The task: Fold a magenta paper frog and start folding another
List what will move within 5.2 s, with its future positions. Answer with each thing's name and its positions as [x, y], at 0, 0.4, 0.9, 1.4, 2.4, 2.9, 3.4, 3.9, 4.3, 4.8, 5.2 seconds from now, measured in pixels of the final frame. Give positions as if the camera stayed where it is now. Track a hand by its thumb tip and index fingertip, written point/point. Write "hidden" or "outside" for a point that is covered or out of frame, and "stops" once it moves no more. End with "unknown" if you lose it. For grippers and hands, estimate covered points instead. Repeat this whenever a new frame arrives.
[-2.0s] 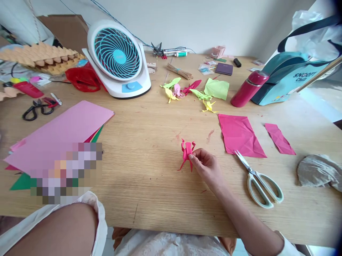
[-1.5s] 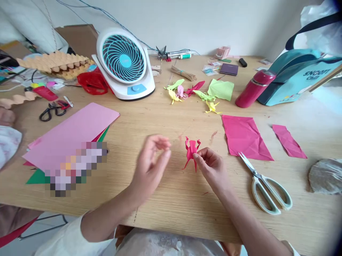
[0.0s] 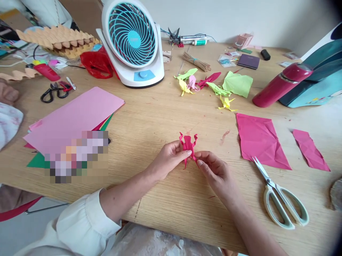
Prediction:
magenta paper frog: [188, 145] [188, 146] [191, 151] [190, 150] [188, 149] [188, 149] [188, 150] [186, 148] [184, 149] [184, 151] [187, 153]
left hand: [194, 152]/[192, 151] [194, 152]/[192, 155] [198, 159]/[193, 162] [197, 158]/[192, 163] [195, 159]/[191, 162] [194, 159]/[190, 162] [193, 159]/[187, 163] [195, 159]/[190, 163] [197, 159]/[193, 164] [193, 160]/[192, 165] [195, 164]/[189, 166]
right hand: [197, 160]/[193, 158] [196, 161]/[194, 160] [199, 160]/[200, 155] [195, 161]/[199, 160] [199, 160]/[199, 162] [198, 162]/[198, 163] [200, 164]/[199, 166] [202, 170]/[194, 165] [203, 173]/[192, 163] [195, 164]/[195, 166] [197, 168]/[195, 170]

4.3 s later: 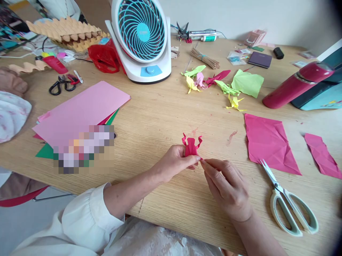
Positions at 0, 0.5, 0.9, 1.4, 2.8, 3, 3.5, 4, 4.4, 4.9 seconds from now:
right hand: [209, 173]/[199, 162] [201, 164]/[201, 166] [203, 167]/[201, 169] [202, 167]/[204, 172] [203, 163]/[201, 164] [202, 163]/[201, 164] [207, 164]/[201, 165] [204, 162]/[201, 164] [201, 162]/[198, 162] [199, 162]/[199, 165]

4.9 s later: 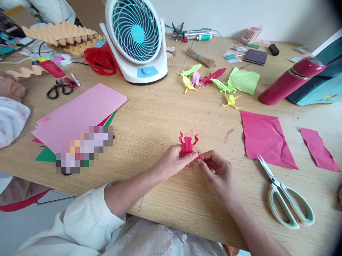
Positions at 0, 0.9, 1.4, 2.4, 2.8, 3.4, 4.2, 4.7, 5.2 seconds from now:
magenta paper frog: [188, 146] [191, 145] [189, 146] [191, 142] [193, 144] [195, 144] [190, 142] [192, 144] [198, 149]
left hand: [202, 154]/[197, 160] [201, 154]/[197, 158] [200, 153]/[194, 158] [197, 148]/[199, 154] [198, 150]/[201, 154] [198, 150]/[192, 155] [195, 147]/[191, 151] [197, 150]/[193, 154] [201, 155]/[199, 148]
right hand: [196, 160]/[197, 163] [199, 155]/[200, 161] [195, 161]/[196, 161] [198, 158]/[200, 160] [201, 156]/[205, 164] [197, 159]/[204, 168] [209, 153]/[207, 170] [199, 159]/[203, 168] [198, 158]/[198, 160]

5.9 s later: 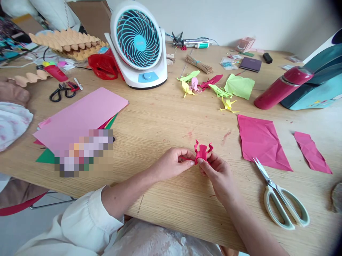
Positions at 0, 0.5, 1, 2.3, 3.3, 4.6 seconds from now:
left hand: [196, 163]/[199, 164] [193, 162]/[193, 162] [194, 160]/[192, 162] [195, 158]/[193, 163] [197, 161]/[196, 160] [192, 158]/[192, 158]

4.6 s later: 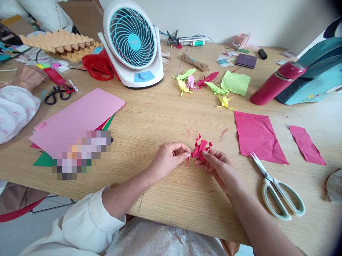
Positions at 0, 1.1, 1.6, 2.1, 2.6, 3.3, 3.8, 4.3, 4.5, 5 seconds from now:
magenta paper frog: [200, 150] [199, 150] [198, 151] [202, 149] [202, 150] [202, 149] [208, 150] [210, 156] [209, 158] [207, 155]
right hand: [201, 152]/[199, 154] [201, 152]/[196, 156] [194, 158]/[197, 157] [196, 154]/[199, 155] [195, 154]/[199, 155] [196, 154]/[199, 154] [194, 156]/[196, 157] [195, 157]/[198, 159] [193, 158]/[194, 159] [191, 158]/[195, 160]

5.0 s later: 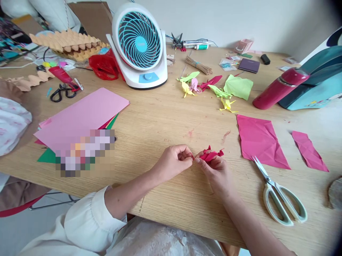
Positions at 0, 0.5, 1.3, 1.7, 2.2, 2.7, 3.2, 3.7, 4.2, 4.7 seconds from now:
magenta paper frog: [209, 156] [209, 152] [207, 150] [207, 150] [203, 151] [203, 151] [203, 151] [199, 151] [193, 148] [191, 150]
left hand: [193, 161]/[190, 162] [194, 160]/[194, 161] [191, 157]/[190, 161] [190, 157]/[193, 158] [194, 155]/[189, 160] [197, 156]/[190, 160] [198, 158]/[192, 160] [201, 160]/[194, 159] [196, 153]/[189, 155] [190, 156]/[187, 148]
right hand: [194, 159]/[197, 162] [198, 155]/[198, 160] [201, 154]/[199, 159] [201, 154]/[199, 158] [200, 154]/[196, 159] [205, 154]/[209, 167] [205, 154]/[210, 167] [199, 156]/[200, 165] [202, 155]/[200, 162] [197, 161]/[196, 156]

